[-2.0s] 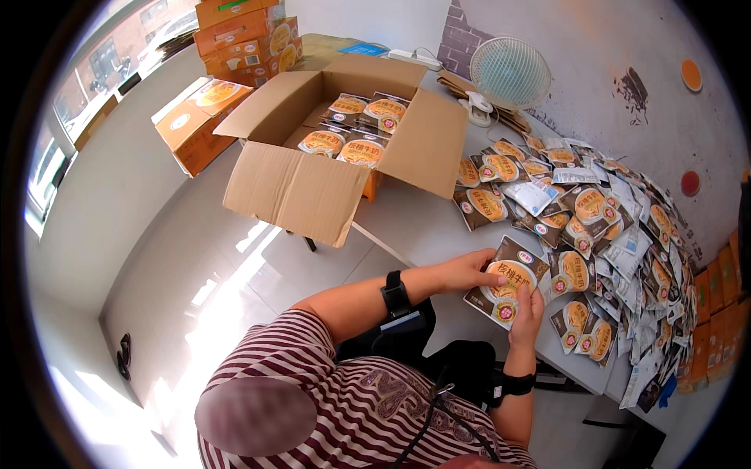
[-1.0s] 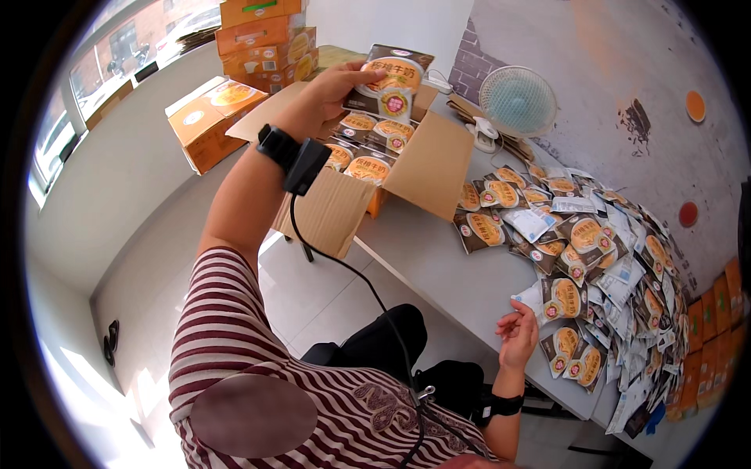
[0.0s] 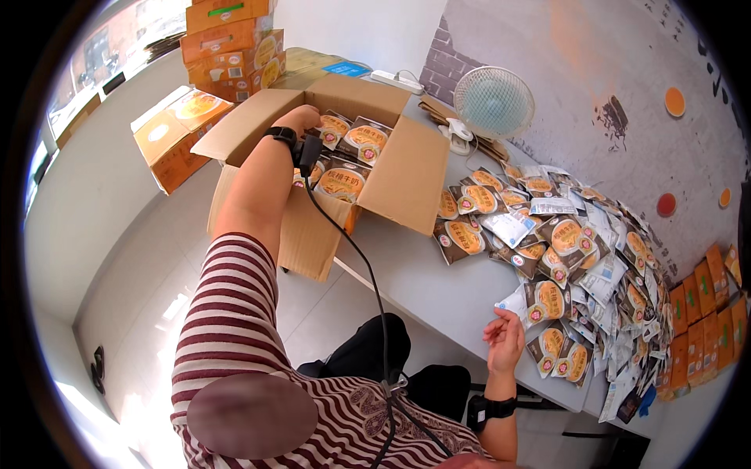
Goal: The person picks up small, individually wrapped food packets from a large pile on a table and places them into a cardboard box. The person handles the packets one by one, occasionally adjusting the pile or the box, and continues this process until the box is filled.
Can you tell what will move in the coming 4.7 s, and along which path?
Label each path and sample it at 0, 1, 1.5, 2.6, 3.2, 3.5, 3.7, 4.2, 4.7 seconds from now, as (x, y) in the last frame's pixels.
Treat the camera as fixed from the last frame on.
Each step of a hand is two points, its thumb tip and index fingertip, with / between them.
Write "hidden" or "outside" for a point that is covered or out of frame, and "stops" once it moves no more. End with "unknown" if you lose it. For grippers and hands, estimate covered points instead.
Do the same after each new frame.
brown and orange walnut milk packet: (548, 300) (548, 300) (543, 295) (522, 294) (495, 241) (495, 247) (495, 252) (500, 254) (494, 237)
left hand: (320, 126)/(319, 114) (485, 256)/(495, 256) (479, 253)/(494, 266) (488, 270)/(496, 276) (476, 250)/(483, 245) (476, 251)/(482, 248) (472, 248)/(482, 252) (474, 245)/(488, 252) (473, 243)/(483, 241)
right hand: (518, 318)/(497, 312) (506, 315)/(495, 308) (558, 317)/(559, 314) (525, 310)/(539, 297) (502, 251)/(512, 233) (524, 243)/(515, 234) (533, 244)/(519, 240) (540, 245)/(523, 247) (497, 257)/(494, 248)

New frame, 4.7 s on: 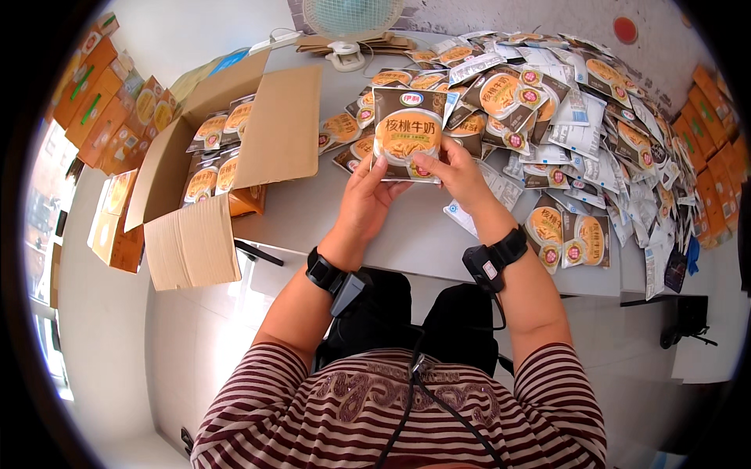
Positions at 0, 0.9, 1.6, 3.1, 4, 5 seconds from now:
brown and orange walnut milk packet: (408, 135) (420, 172) (422, 148) (435, 148) (437, 136) (446, 141)
left hand: (380, 155)/(398, 146) (422, 182)/(418, 162) (371, 154)/(393, 149) (363, 152)/(380, 156) (404, 165)/(434, 174) (439, 189)/(435, 211)
right hand: (417, 156)/(417, 147) (447, 136)/(430, 152) (473, 122)/(449, 138) (485, 121)/(466, 128) (490, 120)/(465, 125) (492, 120)/(472, 118)

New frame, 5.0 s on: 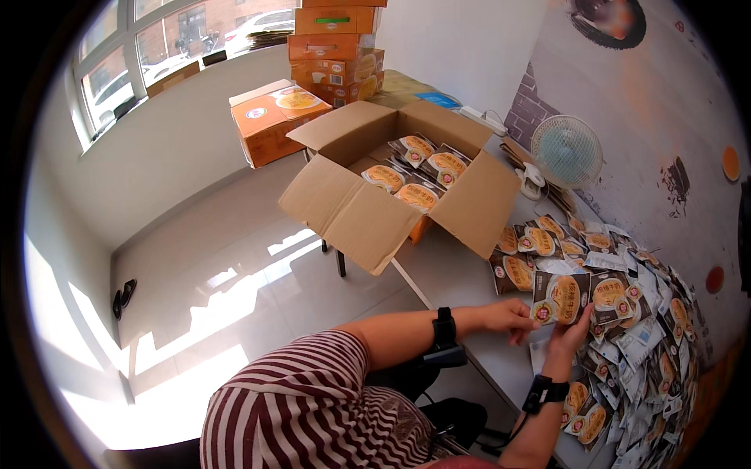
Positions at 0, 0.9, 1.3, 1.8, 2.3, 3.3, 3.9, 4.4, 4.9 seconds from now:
brown and orange walnut milk packet: (561, 299) (557, 305) (549, 297) (561, 309) (561, 311) (503, 231) (414, 175) (404, 183) (424, 190)
left hand: (538, 327)/(523, 339) (529, 327)/(530, 335) (530, 314)/(543, 297) (520, 327)/(558, 322) (534, 354)/(561, 314) (496, 225)/(509, 223) (416, 166)/(415, 163) (418, 173)/(414, 156) (553, 276)/(559, 279)
right hand: (594, 305)/(582, 294) (593, 305)/(585, 292) (584, 299)/(566, 289) (583, 304)/(564, 282) (591, 306)/(565, 283) (605, 307)/(580, 280) (606, 309)/(585, 283) (604, 304)/(595, 297) (619, 315)/(629, 315)

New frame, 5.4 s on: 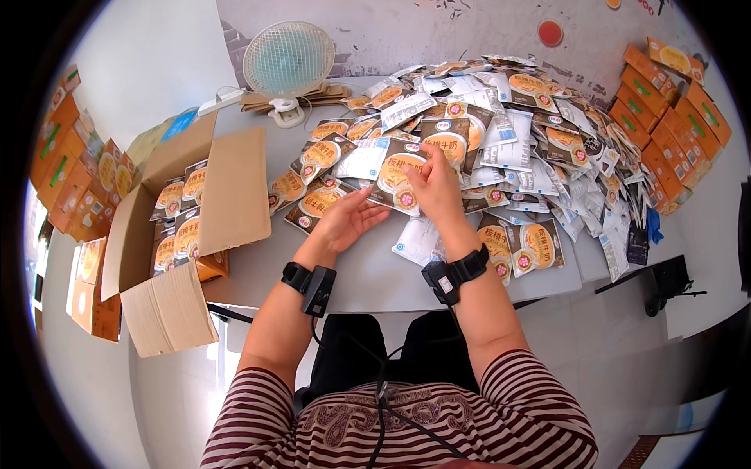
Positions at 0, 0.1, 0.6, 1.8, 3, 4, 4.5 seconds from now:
brown and orange walnut milk packet: (399, 175) (397, 177) (385, 170) (409, 179) (380, 182) (402, 170) (362, 188)
left hand: (365, 188)/(376, 193) (366, 187)/(377, 194) (356, 179)/(372, 187) (367, 196)/(370, 213) (299, 170)/(335, 185) (324, 172)/(364, 185) (339, 177)/(352, 175)
right hand: (407, 170)/(424, 150) (408, 170)/(423, 153) (429, 152)/(421, 173) (448, 149)/(430, 148) (393, 175)/(369, 186) (415, 161)/(393, 169) (376, 186)/(375, 177)

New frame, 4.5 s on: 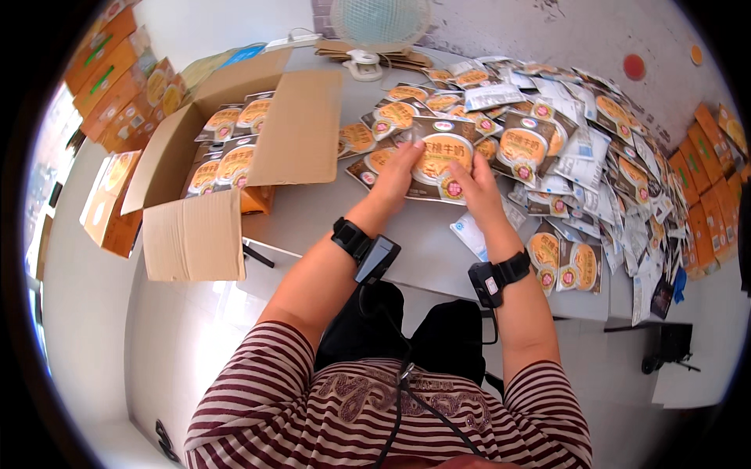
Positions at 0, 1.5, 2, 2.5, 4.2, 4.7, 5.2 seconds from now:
brown and orange walnut milk packet: (441, 159) (181, 164) (205, 171) stops
brown and orange walnut milk packet: (522, 148) (522, 148) (522, 148) (522, 148) (462, 137) (446, 138) (457, 152)
left hand: (418, 142)/(430, 144) (186, 148)/(182, 151) (211, 158)/(205, 165) (244, 109)/(238, 94) (447, 148)/(454, 141) (440, 147)/(443, 133) (441, 146)/(449, 139)
right hand: (456, 161)/(455, 153) (496, 149)/(466, 149) (494, 151)/(463, 151) (497, 148)/(497, 141) (493, 154)/(495, 133) (470, 158)/(464, 152) (481, 152)/(466, 154)

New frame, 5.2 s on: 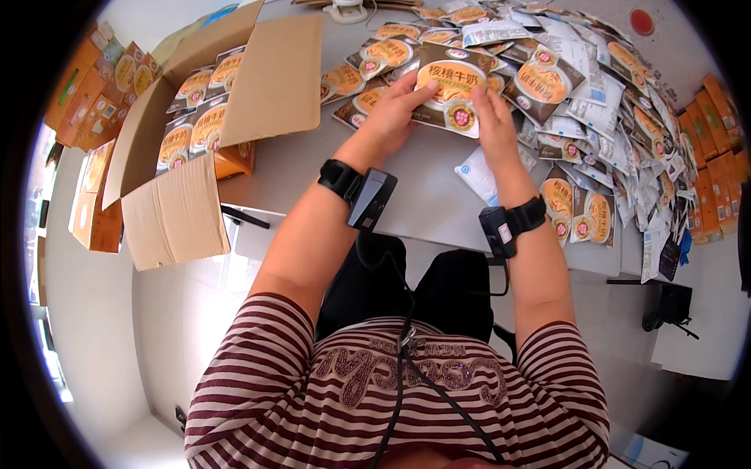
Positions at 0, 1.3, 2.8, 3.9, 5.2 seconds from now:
brown and orange walnut milk packet: (451, 88) (455, 87) (444, 23) (226, 65) (230, 56)
left hand: (433, 81)/(442, 74) (445, 96)/(446, 86) (445, 18)/(453, 18) (223, 62)/(225, 61) (436, 79)/(445, 76)
right hand: (480, 86)/(462, 89) (478, 84)/(460, 91) (501, 80)/(471, 82) (492, 85)/(460, 90) (547, 88)/(566, 83)

